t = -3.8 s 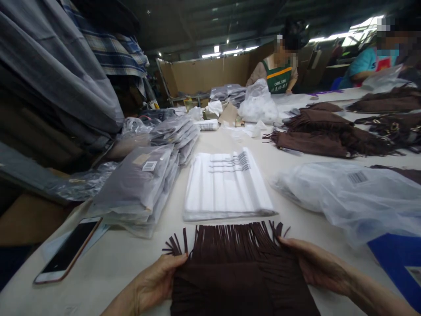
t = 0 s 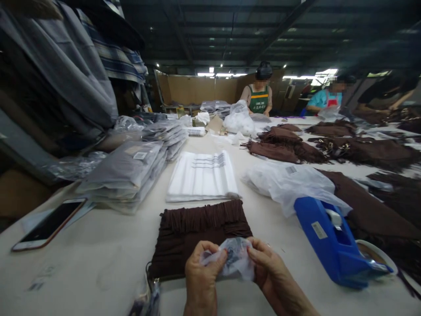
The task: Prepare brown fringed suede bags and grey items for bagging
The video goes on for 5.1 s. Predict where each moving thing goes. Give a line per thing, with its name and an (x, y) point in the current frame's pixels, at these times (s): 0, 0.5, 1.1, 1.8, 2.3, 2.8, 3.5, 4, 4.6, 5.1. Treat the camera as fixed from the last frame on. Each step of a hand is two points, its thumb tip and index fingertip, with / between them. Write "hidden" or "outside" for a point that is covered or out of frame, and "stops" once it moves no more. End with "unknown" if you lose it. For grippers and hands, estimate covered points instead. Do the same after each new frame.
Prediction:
small clear plastic bag: (232, 258) (205, 244) (209, 225) (194, 222) (213, 221) stops
plastic-wrapped bag strap: (141, 305) (141, 305) (141, 305) (141, 305) outside (153, 286) (182, 231) (181, 236) (182, 237) (179, 233)
left hand: (226, 249)/(216, 256) (185, 224)/(180, 235) (197, 223)/(203, 209) (201, 237)/(201, 210) outside unknown
right hand: (250, 251)/(249, 248) (219, 234)/(220, 227) (220, 217)/(217, 206) (199, 233)/(199, 215) (198, 234)/(198, 218) (198, 233)/(198, 218) (204, 234)/(190, 219) (191, 276)/(186, 233) (190, 274)/(187, 234) (197, 256)/(186, 230)

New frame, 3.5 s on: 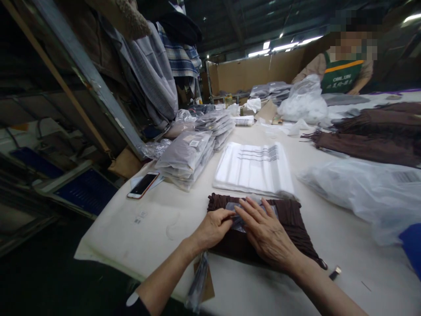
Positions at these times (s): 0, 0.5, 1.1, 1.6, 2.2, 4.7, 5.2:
brown fringed suede bag: (258, 233) (258, 233) (258, 233) (256, 232) (253, 227) (254, 215) (254, 215)
plastic-wrapped bag strap: (230, 218) (226, 221) (227, 223) (224, 219) (225, 212) (246, 202) (246, 202)
brown cardboard hang tag: (208, 285) (209, 281) (185, 292) (175, 287) hidden hidden hidden
left hand: (229, 223)/(236, 216) (206, 261)/(203, 264) (185, 263)/(181, 270) (189, 257)/(184, 264) (211, 220)/(222, 217) unknown
right hand: (250, 227)/(237, 208) (233, 260)/(231, 220) (233, 258)/(231, 221) (240, 244)/(230, 217) (241, 234)/(230, 211) unknown

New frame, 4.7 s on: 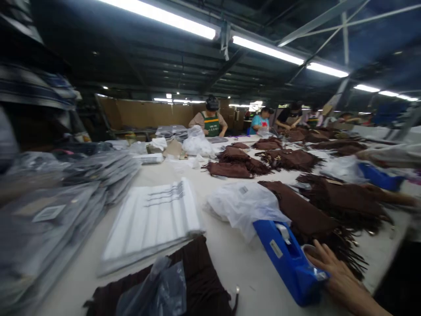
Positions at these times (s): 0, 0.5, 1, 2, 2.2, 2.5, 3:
large frosted plastic bag: (155, 218) (155, 218) (155, 218) (158, 212) (156, 212) (156, 212) (154, 205)

